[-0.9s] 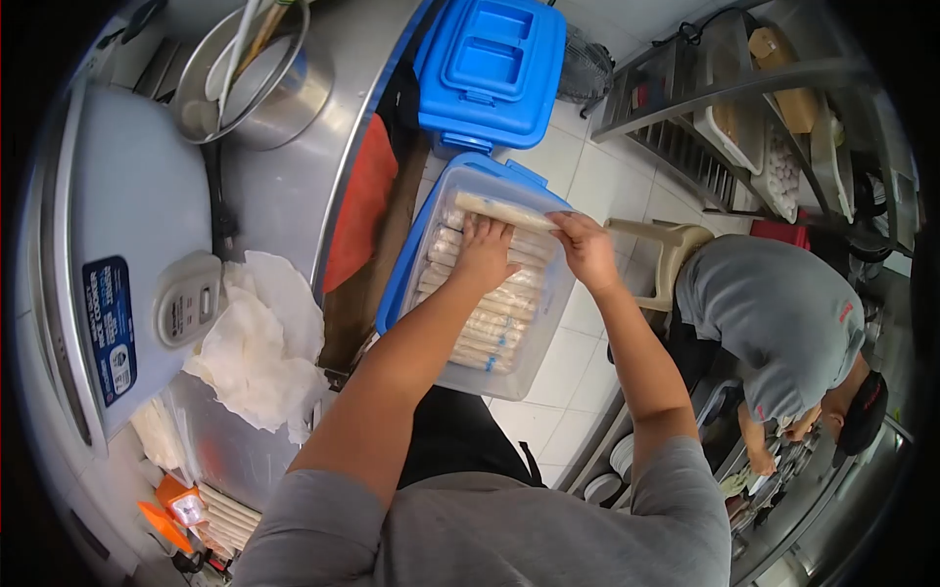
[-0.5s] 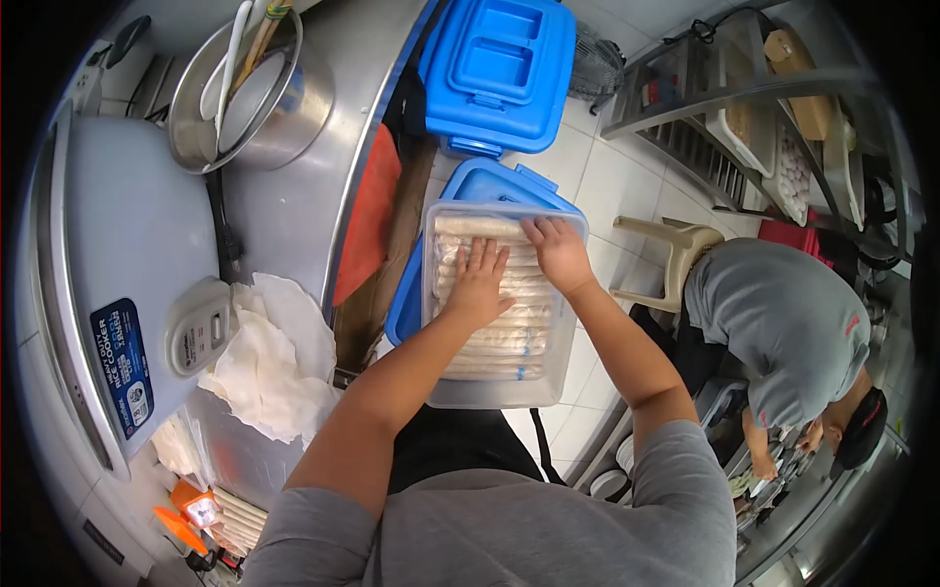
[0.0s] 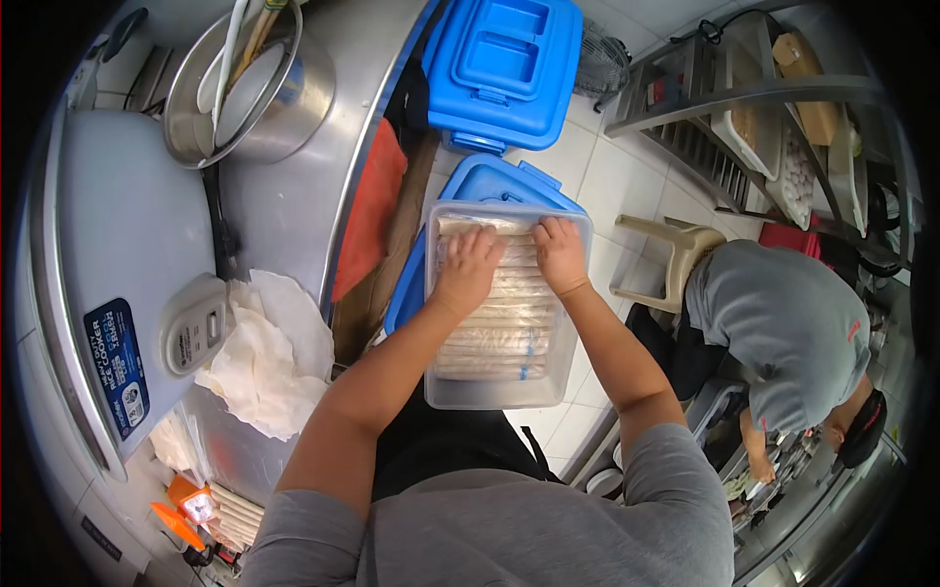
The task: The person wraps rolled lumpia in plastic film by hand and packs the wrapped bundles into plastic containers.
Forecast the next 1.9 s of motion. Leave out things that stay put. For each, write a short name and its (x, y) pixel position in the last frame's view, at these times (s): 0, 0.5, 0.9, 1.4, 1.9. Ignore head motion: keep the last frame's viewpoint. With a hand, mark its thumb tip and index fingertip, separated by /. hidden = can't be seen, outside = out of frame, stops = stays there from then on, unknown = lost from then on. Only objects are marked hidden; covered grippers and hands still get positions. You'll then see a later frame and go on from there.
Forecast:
left hand: (493, 263)/(501, 231) (474, 234)/(478, 218) (469, 231)/(473, 222) (483, 260)/(484, 227) (396, 560)/(420, 534)
right hand: (538, 241)/(533, 225) (532, 232)/(529, 224) (528, 244)/(520, 223) (528, 248)/(525, 223) (480, 350)/(466, 329)

